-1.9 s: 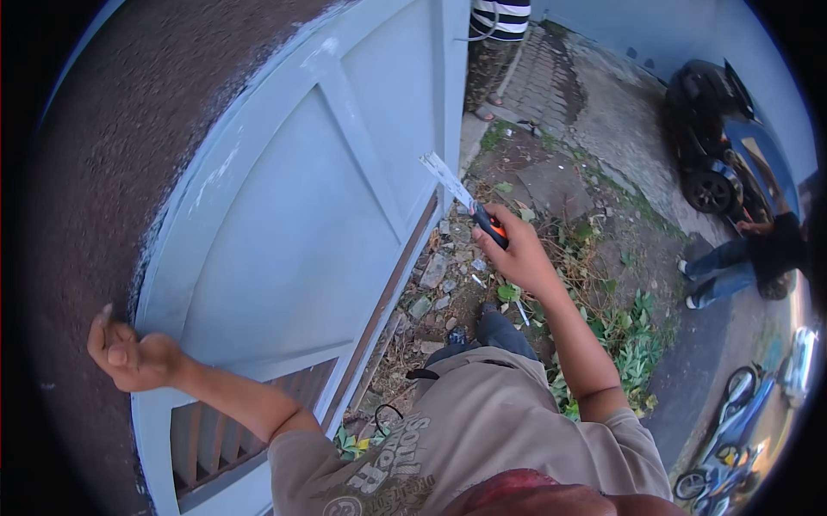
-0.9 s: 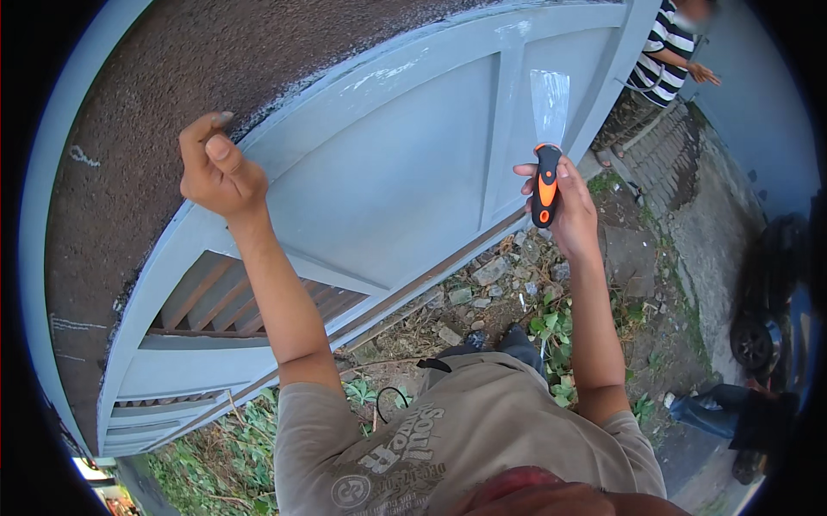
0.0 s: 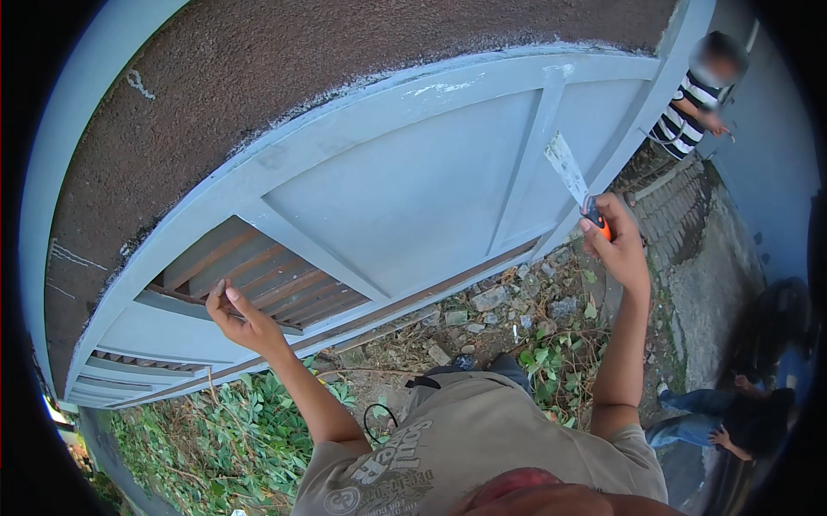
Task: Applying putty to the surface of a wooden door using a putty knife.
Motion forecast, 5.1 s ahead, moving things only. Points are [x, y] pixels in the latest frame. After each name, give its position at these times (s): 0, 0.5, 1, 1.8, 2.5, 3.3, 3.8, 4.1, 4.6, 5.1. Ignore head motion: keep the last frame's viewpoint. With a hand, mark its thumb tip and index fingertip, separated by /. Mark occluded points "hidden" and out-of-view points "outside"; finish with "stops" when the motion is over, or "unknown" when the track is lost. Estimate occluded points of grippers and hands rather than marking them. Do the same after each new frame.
putty knife with black and orange handle: [583, 199] [438, 294] [517, 276] [538, 274] [551, 158] [533, 136] [524, 155] [516, 129] [516, 141] [502, 247]
left hand: [232, 293]/[224, 282] [422, 310]/[432, 303] [327, 269]/[314, 251] [302, 251]/[254, 229] [313, 199]/[249, 185] unknown
right hand: [581, 225]/[583, 217] [450, 318]/[453, 300] [519, 297]/[525, 286] [537, 278]/[528, 281] [556, 158]/[549, 178] [538, 139]/[531, 163] [526, 153]/[524, 174] [521, 135]/[514, 158] [521, 149]/[520, 175] [501, 262]/[503, 256]

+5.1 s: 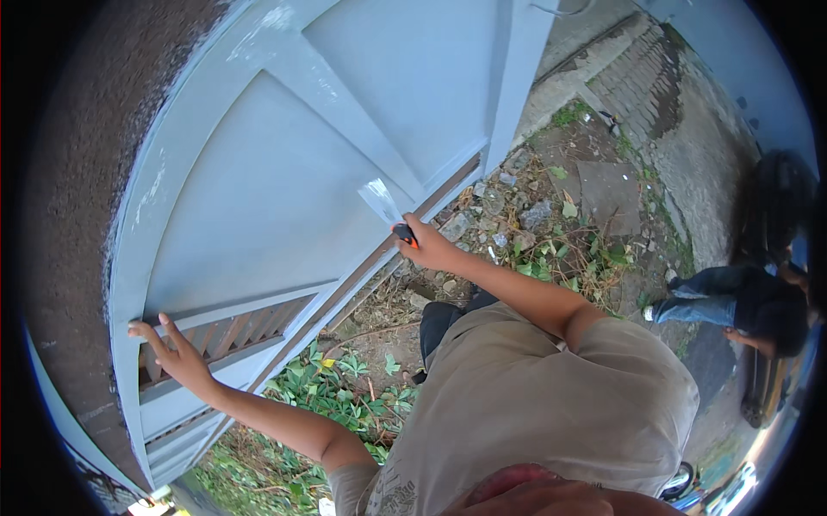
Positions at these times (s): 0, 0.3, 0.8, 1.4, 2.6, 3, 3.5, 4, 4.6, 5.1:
putty knife with black and orange handle: [394, 219] [417, 222] [497, 180] [261, 27] [250, 27] outside [260, 57] [283, 46] [460, 220] [462, 186]
right hand: [395, 240]/[401, 228] [436, 246]/[429, 224] [488, 146]/[490, 144] unknown

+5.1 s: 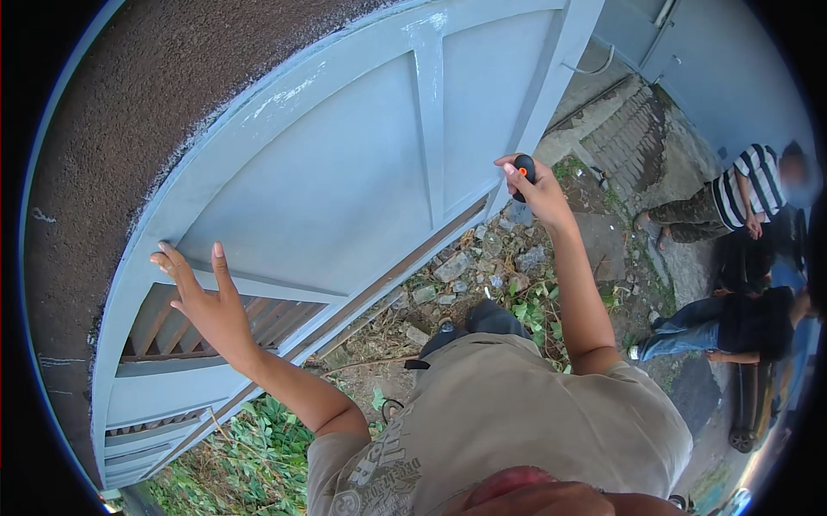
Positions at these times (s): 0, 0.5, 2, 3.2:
putty knife with black and orange handle: [521, 184] [457, 15] [485, 14] [495, 42]
left hand: [219, 247]/[168, 243] [221, 250]/[168, 245] [214, 247]/[165, 243] [202, 260]/[170, 239]
right hand: [510, 161]/[504, 167] outside outside outside/[462, 38]

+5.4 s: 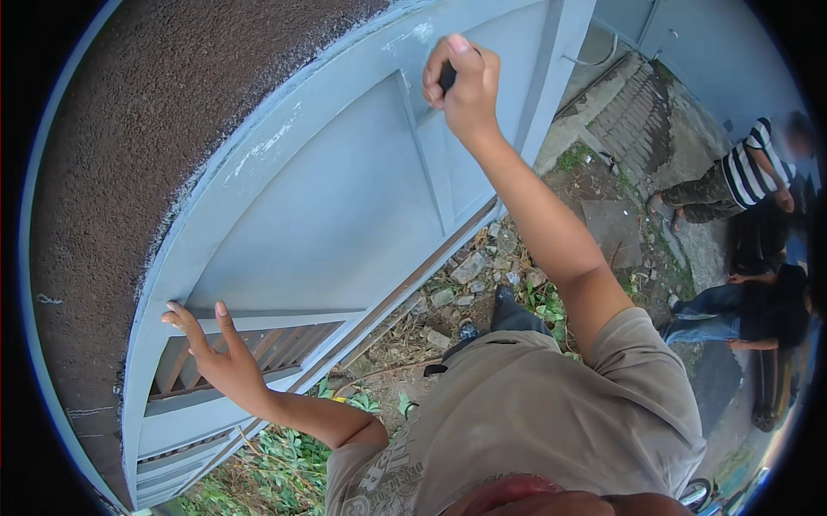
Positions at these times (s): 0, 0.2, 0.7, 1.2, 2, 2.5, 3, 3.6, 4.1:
putty knife with black and orange handle: [442, 90] [481, 174] [528, 200] [508, 255] [410, 285] [501, 215] [507, 197] [478, 159] [433, 135]
left hand: [218, 308]/[173, 303] [218, 311]/[173, 307] [223, 312]/[175, 329] [222, 331]/[221, 311] [251, 327]/[246, 332] [283, 333]/[275, 327] [278, 348]/[277, 349] [282, 344]/[286, 350] [263, 352]/[273, 348]
right hand: [473, 34]/[448, 80] [483, 142]/[476, 166] [544, 226]/[554, 209] [505, 265]/[501, 275] [413, 295]/[417, 295] [496, 234]/[488, 237] [510, 210]/[509, 209] [468, 161]/[465, 177] [422, 134]/[421, 155]

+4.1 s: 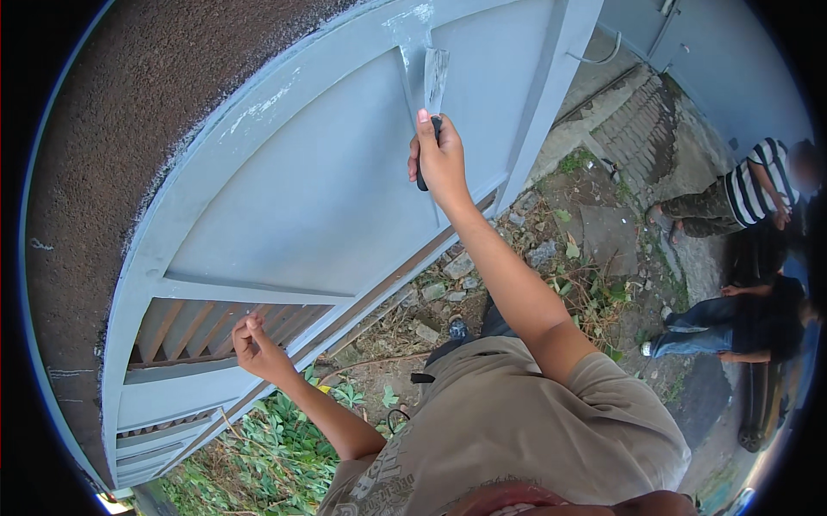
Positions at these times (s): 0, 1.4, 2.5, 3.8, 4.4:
putty knife with black and orange handle: [432, 116] [418, 105] [425, 95] [415, 74] [408, 93]
left hand: [247, 320]/[257, 319] [219, 280]/[252, 277] [208, 287]/[241, 280] [206, 285]/[241, 272] [205, 283]/[239, 273]
right hand: [421, 114]/[419, 136] [414, 107]/[415, 139] [414, 103]/[422, 68] [395, 85]/[412, 50] [386, 105]/[413, 59]

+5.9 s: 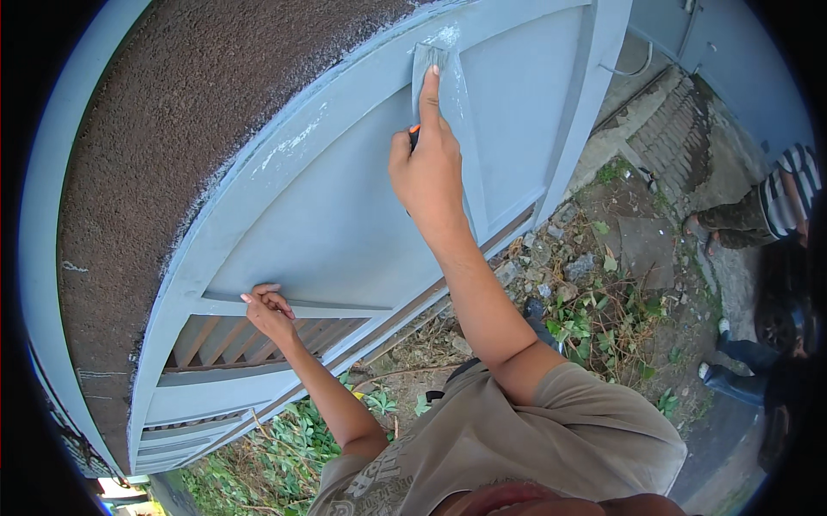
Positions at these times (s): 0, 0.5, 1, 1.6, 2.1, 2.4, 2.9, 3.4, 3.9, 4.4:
putty knife with black and orange handle: [424, 119] [459, 84] [429, 99] [533, 129] [534, 68] [529, 68] [527, 69] [526, 50] [528, 73] [527, 75]
left hand: [241, 295]/[276, 288] [242, 295]/[276, 285] [241, 296]/[273, 283] [255, 285]/[278, 287] [253, 290]/[277, 295] [246, 298]/[270, 300] [239, 308]/[263, 305] stops
right hand: [415, 124]/[449, 66] [441, 97]/[476, 40] [415, 113]/[455, 56] [517, 131]/[538, 80] [510, 71]/[532, 35] [498, 79]/[528, 38] [495, 88]/[523, 41] [493, 76]/[523, 24] [493, 95]/[522, 40] [488, 98]/[523, 39]

